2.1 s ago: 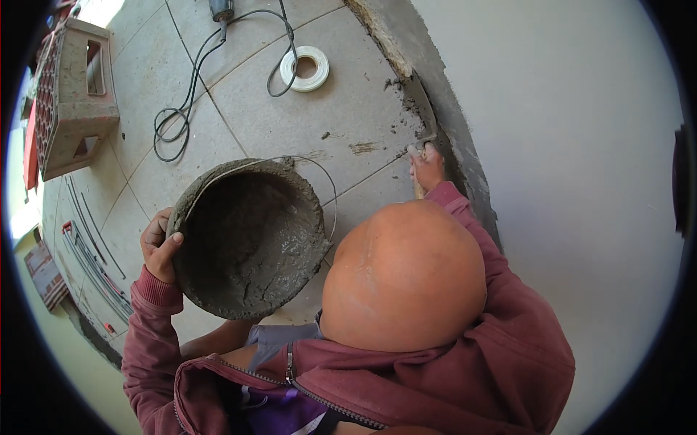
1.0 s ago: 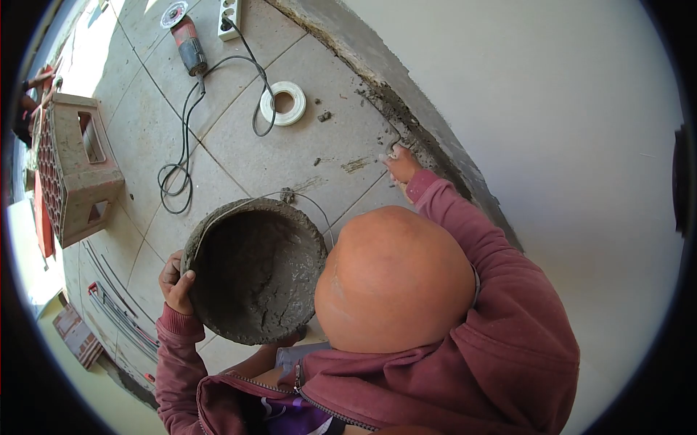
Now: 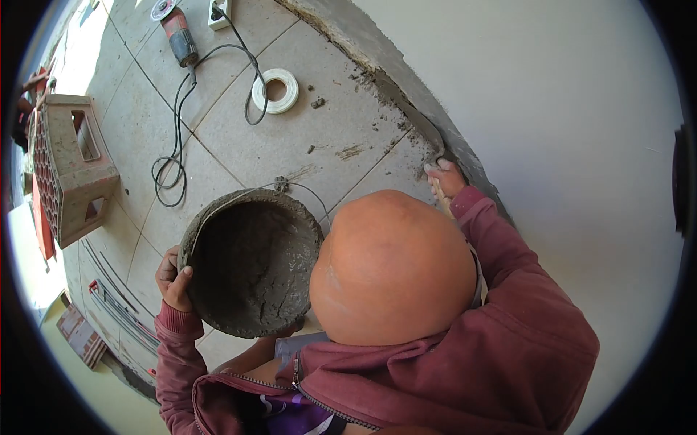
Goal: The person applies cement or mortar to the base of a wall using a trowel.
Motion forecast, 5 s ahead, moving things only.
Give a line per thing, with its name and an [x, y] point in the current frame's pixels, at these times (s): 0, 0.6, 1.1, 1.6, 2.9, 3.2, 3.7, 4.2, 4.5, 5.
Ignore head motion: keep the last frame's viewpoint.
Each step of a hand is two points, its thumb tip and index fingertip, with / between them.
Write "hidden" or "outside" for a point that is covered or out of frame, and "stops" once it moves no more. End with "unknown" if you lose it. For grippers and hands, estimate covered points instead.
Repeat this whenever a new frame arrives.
mortar-coated bucket with wire handle: [252, 263] [253, 263] [252, 263] [238, 244] [176, 218] [179, 214] [184, 206] [182, 204] [186, 202] [187, 201]
wooden-handled trowel: [437, 147] [424, 130] [400, 108] [423, 131] [230, 181] [242, 220] [235, 191] [266, 194] [371, 139] [379, 109]
left hand: [188, 269]/[189, 262] [190, 270]/[191, 257] [191, 270]/[190, 260] [174, 270]/[171, 263] [155, 233]/[146, 219] [155, 232]/[142, 215] [145, 237]/[135, 221] [140, 239]/[135, 229] stops
right hand: [427, 169]/[430, 173] [413, 153]/[420, 159] [394, 138]/[400, 133] [414, 161]/[417, 158] [259, 187]/[273, 176] [270, 214]/[285, 200] [269, 193]/[276, 177] [311, 198]/[315, 186] [392, 133]/[392, 141] [366, 144]/[371, 130]

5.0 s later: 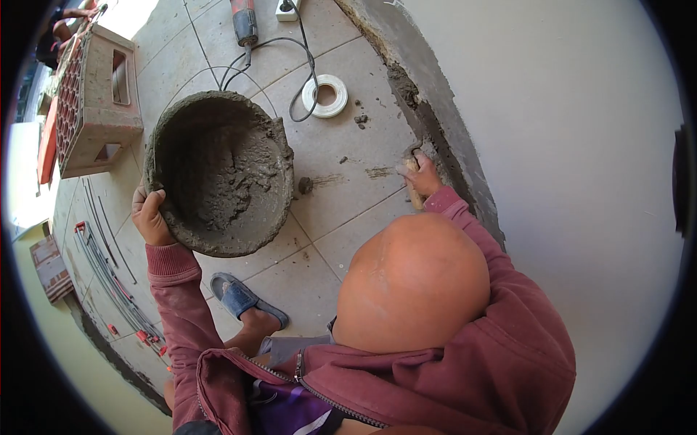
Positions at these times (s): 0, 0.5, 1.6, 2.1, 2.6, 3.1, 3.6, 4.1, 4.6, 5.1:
wooden-handled trowel: [417, 139] [412, 116] [442, 150] [405, 106] [414, 118] [407, 115] [405, 105] [422, 123] [435, 139] [451, 149]
right hand: [398, 168]/[404, 157] [397, 139]/[403, 141] [423, 177]/[428, 178] [394, 128]/[401, 133] [396, 144]/[403, 148] [388, 138]/[395, 141] [389, 127]/[397, 129] [402, 148]/[408, 150] [415, 162]/[422, 166] [428, 182]/[433, 185]

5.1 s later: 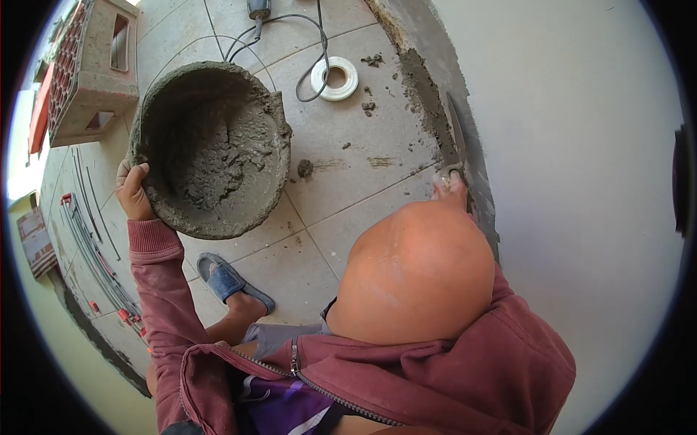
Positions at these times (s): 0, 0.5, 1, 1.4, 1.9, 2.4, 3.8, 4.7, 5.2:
wooden-handled trowel: [458, 146] [437, 157] [398, 102] [395, 130] [424, 102] [440, 123] [258, 116] [283, 172] [336, 111]
left hand: [141, 166]/[141, 155] [143, 165]/[143, 151] [143, 166]/[144, 155] [143, 167]/[143, 156] [142, 164]/[142, 150] [143, 165]/[144, 153] [168, 162]/[163, 144] [153, 167]/[147, 147] [145, 174]/[141, 154]
right hand: [432, 176]/[437, 180] [422, 181]/[429, 184] [387, 130]/[395, 128] [393, 160]/[401, 152] [408, 126]/[414, 130] [420, 147]/[424, 151] [287, 127]/[295, 121] [314, 176]/[329, 175] [365, 119]/[366, 129]

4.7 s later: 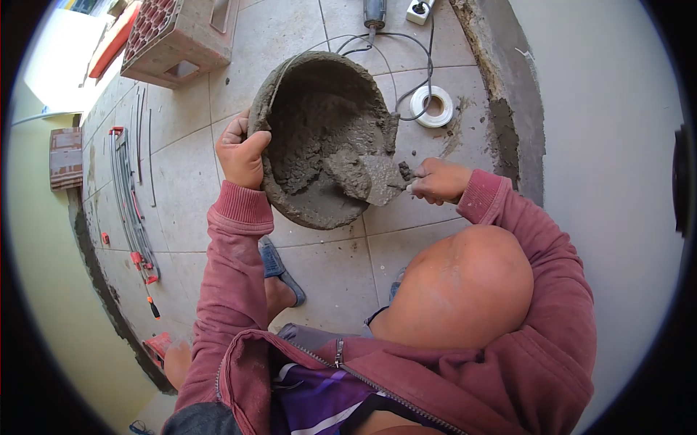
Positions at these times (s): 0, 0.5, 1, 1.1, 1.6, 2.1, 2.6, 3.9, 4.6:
wooden-handled trowel: [383, 179] [445, 141] [497, 135] [487, 130] [489, 115] [486, 128] [486, 142] [493, 113] [484, 107]
left hand: [264, 133]/[261, 112] [248, 136]/[248, 116] [252, 141]/[253, 121] [251, 138]/[252, 117] [257, 137]/[258, 115] stops
right hand: [412, 191]/[423, 194] [467, 155]/[464, 164] [490, 159]/[484, 159] [480, 153]/[479, 150] [470, 124]/[473, 130] [473, 148]/[481, 148] [473, 160]/[478, 163] [477, 126]/[478, 132] [470, 118]/[472, 124]

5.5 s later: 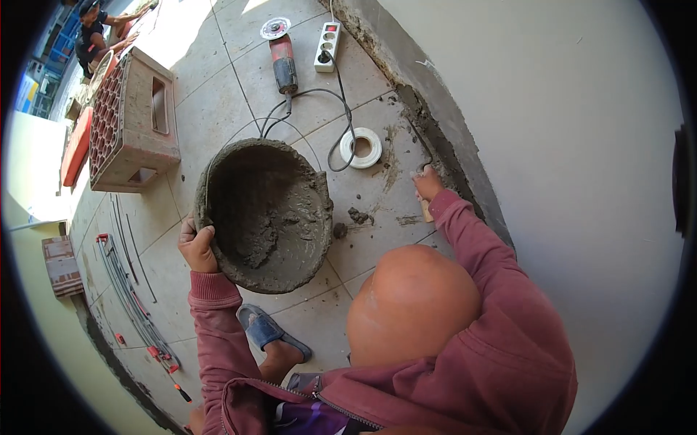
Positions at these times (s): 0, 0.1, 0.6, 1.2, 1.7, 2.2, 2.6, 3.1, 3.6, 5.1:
mortar-coated bucket with wire handle: [264, 215] [265, 215] [264, 216] [263, 216] [264, 217] [267, 217] [266, 215] [262, 217] [265, 216] [226, 210]
wooden-handled trowel: [425, 152] [426, 150] [436, 174] [403, 136] [405, 117] [427, 135] [429, 148] [449, 162] [430, 148] [275, 177]
left hand: [208, 230]/[204, 213] [209, 229]/[205, 210] [207, 231]/[202, 211] [203, 233]/[199, 211] [202, 229]/[200, 218] [208, 231]/[205, 210] [207, 227]/[204, 205] [204, 232]/[199, 210] [205, 225]/[203, 205] [203, 168]/[206, 158]
right hand: [412, 173]/[419, 175] [413, 165]/[419, 169] [422, 191]/[427, 194] [393, 157]/[399, 158] [393, 136]/[400, 136] [415, 152]/[417, 156] [415, 167]/[421, 168] [439, 177]/[441, 182] [421, 163]/[425, 165] [295, 195]/[306, 184]

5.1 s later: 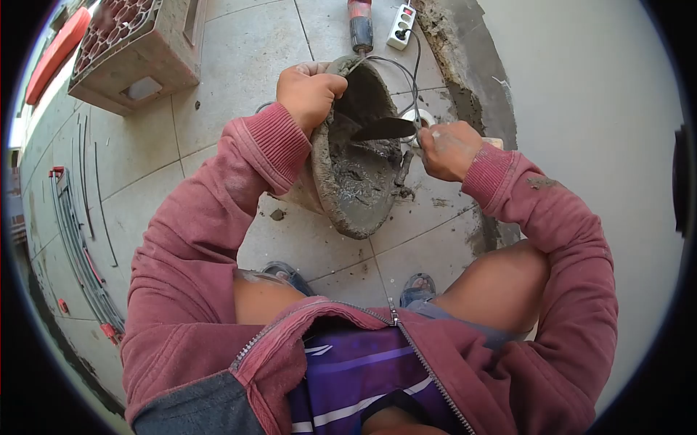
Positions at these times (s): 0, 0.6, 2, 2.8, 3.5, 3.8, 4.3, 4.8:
mortar-coated bucket with wire handle: [351, 149] [290, 155] [249, 113] [260, 108] [271, 103] [269, 103] [259, 108] [258, 109]
wooden-handled trowel: [401, 129] [335, 186] [294, 111] [428, 113] [454, 109] [452, 100] [467, 106] [447, 71]
left hand: [337, 87]/[341, 78] [256, 103]/[257, 96] [191, 99]/[191, 81] [186, 105]/[197, 82] [198, 91]/[212, 66] [198, 91]/[212, 62] [184, 98]/[196, 74] [182, 99]/[195, 77]
right hand: [432, 152]/[436, 145] [365, 195]/[387, 186] [346, 111]/[348, 105] [458, 126]/[458, 131] [444, 131]/[448, 129] [437, 115]/[439, 117] [451, 120]/[455, 125] [439, 86]/[440, 90]

